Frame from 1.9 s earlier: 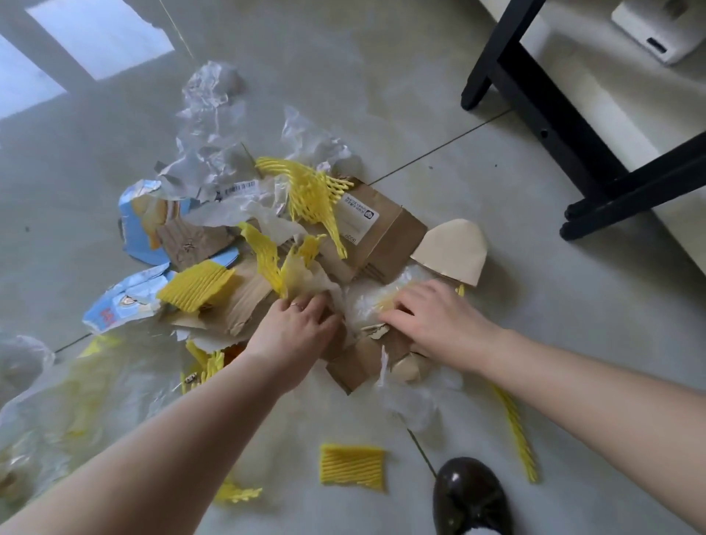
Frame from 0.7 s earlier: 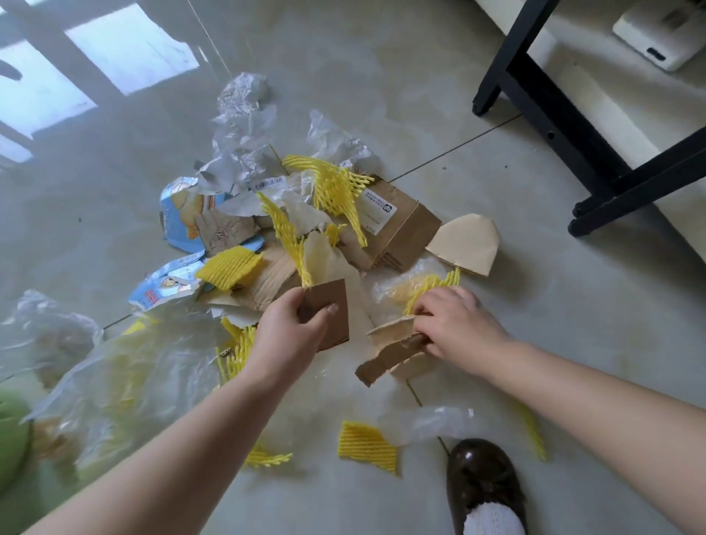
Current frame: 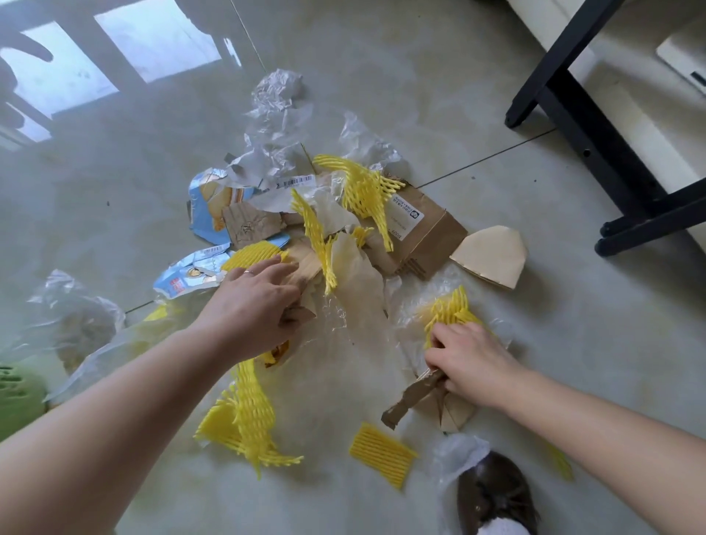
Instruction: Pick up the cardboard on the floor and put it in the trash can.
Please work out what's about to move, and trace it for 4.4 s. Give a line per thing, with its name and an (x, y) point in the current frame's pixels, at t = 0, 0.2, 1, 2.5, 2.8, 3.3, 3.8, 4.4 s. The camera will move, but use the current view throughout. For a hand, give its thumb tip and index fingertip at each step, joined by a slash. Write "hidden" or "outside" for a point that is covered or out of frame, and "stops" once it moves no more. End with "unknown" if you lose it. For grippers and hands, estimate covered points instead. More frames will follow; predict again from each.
bunch of brown cardboard scraps: (296, 309) (299, 305) (281, 234) hidden hidden hidden outside outside
brown cardboard strip with folded scraps: (428, 399) (422, 399) (507, 266) hidden hidden hidden outside outside
rounded beige cardboard piece: (492, 256) (492, 256) hidden hidden hidden hidden outside outside
white plastic wrap with yellow mesh: (447, 313) (446, 318) (449, 350) (449, 350) (449, 350) hidden hidden hidden
left hand: (307, 319)/(301, 302) (306, 312)/(303, 305) (266, 242)/(267, 243) unknown
right hand: (444, 375)/(435, 360) (464, 406)/(449, 379) (497, 269)/(496, 267) unknown

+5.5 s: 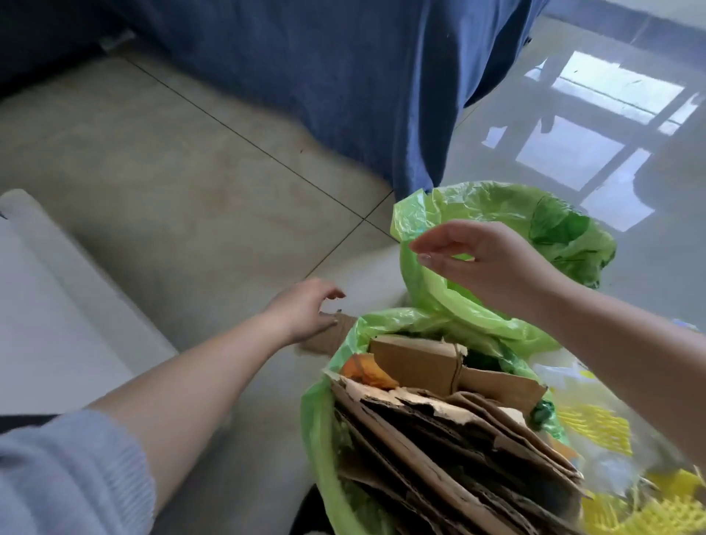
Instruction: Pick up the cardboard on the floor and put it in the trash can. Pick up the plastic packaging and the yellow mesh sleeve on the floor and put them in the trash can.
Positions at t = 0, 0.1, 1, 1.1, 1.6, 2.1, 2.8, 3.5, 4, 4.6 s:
rounded beige cardboard piece: (331, 333) (341, 333) (460, 356) (468, 369) (461, 358) (466, 374) (482, 381) hidden hidden hidden
left hand: (339, 314)/(343, 290) (335, 327)/(345, 296) (444, 361)/(457, 330) (461, 376)/(464, 349) (443, 361)/(462, 335) (451, 376)/(480, 370) (468, 358)/(490, 351) unknown
right hand: (414, 258)/(405, 250) (412, 248)/(403, 241) (502, 346)/(505, 319) (503, 369)/(484, 367) (551, 360)/(519, 344) (523, 370)/(510, 365) (511, 393)/(498, 385) unknown

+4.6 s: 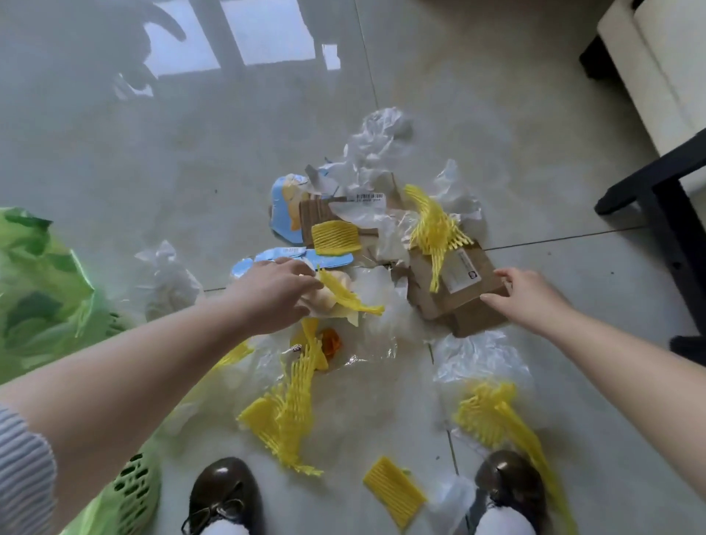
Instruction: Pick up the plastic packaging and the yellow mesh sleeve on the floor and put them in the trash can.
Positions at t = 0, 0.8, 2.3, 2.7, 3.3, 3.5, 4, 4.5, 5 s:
large cardboard piece with white label: (458, 287) (458, 291) (310, 202) (282, 236) (277, 220) (283, 217) (310, 208) (301, 192) (51, 83)
blue printed carton scraps: (281, 260) (281, 253) (286, 268) (272, 269) (249, 271) hidden hidden hidden (65, 191)
left hand: (312, 307)/(323, 281) (331, 257)/(338, 241) (289, 274)/(277, 271) unknown
right hand: (478, 295)/(493, 272) (462, 281)/(479, 270) (343, 188)/(344, 191) (312, 230)/(318, 218) (309, 220)/(315, 214) (320, 224)/(324, 220) (347, 217)/(344, 206) (339, 198)/(333, 188) (194, 91)/(212, 91)

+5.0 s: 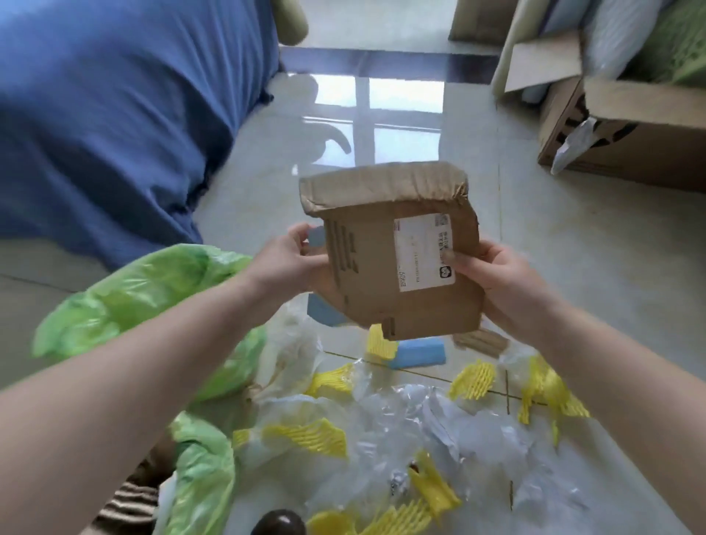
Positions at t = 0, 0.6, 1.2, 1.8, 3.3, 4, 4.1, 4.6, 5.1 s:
large cardboard piece with white label: (397, 252) hidden outside outside outside hidden hidden hidden hidden
blue printed carton scraps: (322, 276) hidden outside outside hidden hidden hidden hidden hidden
small blue carton piece: (417, 353) (417, 353) (417, 353) (417, 353) (417, 353) (417, 353) (417, 353) (424, 352) (435, 321)
cardboard piece with barcode label: (481, 341) (481, 341) (481, 341) (481, 341) (481, 341) (481, 341) (481, 341) (489, 324) (483, 331)
right hand: (442, 257)/(432, 246) (56, 383)/(35, 359) outside/(13, 417) (15, 417)/(14, 408) (302, 404)/(339, 286) (528, 355)/(527, 343) (497, 356)/(496, 340) (493, 321)/(511, 317) (479, 328)/(509, 308)

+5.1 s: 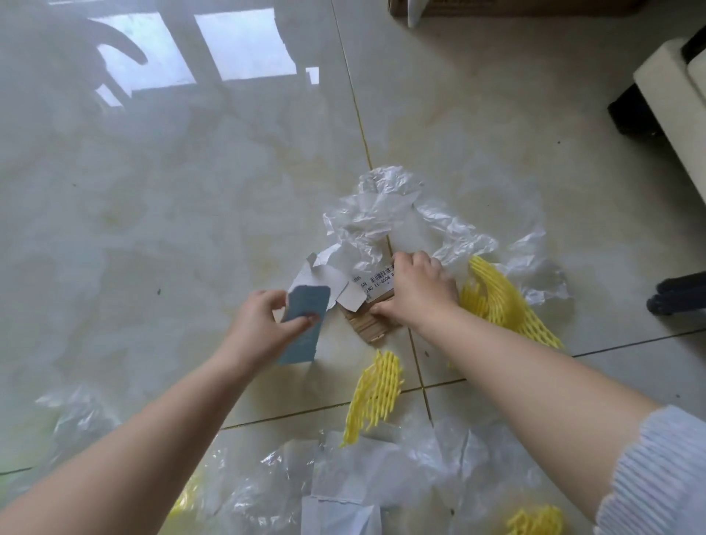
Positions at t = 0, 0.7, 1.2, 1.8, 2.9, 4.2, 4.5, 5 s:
small blue carton piece: (302, 323) (301, 311) (326, 315) (2, 527) outside hidden hidden hidden
cardboard piece with barcode label: (375, 303) (380, 327) (390, 341) (401, 400) outside outside hidden hidden
left hand: (318, 313)/(304, 310) (324, 315)/(325, 285) (332, 327)/(317, 312) (26, 489)/outside outside unknown
right hand: (368, 306)/(400, 259) (370, 322)/(396, 275) (382, 335)/(392, 308) (433, 420)/(419, 400) outside outside unknown

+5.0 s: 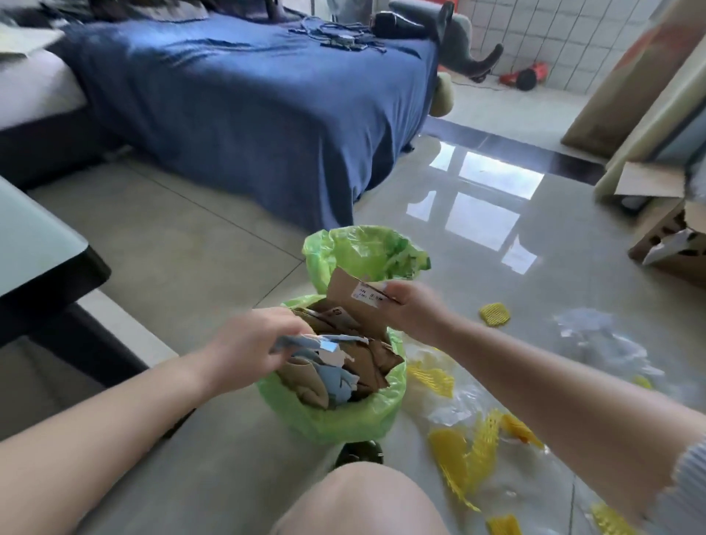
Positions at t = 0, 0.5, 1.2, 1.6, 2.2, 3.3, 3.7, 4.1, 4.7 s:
small blue carton piece: (312, 345) (336, 380) (369, 386) hidden hidden hidden hidden hidden hidden
cardboard piece with barcode label: (360, 300) (342, 316) hidden hidden hidden hidden hidden hidden hidden
clear plastic wrap with yellow mesh: (432, 378) (432, 378) (432, 378) (432, 378) (432, 378) (504, 365) (481, 258) (405, 207) (353, 268)
white plastic wrap with yellow mesh: (612, 521) (612, 521) (612, 521) (612, 521) (612, 521) (666, 436) (629, 320) (488, 233) (369, 280)
left hand: (294, 348)/(313, 340) (310, 364)/(319, 363) (416, 350)/(413, 345) (523, 412)/(533, 394) (481, 439)/(464, 377) (511, 371)/(503, 368) (491, 251)/(478, 247) (404, 205)/(401, 208) (347, 275)/(346, 276)
right hand: (378, 301)/(366, 300) (355, 315)/(346, 307) (480, 335)/(470, 322) (644, 441)/(636, 414) (619, 501)/(592, 425) (683, 439)/(697, 448) (648, 315)/(627, 310) (496, 216)/(484, 214) (367, 267)/(363, 268)

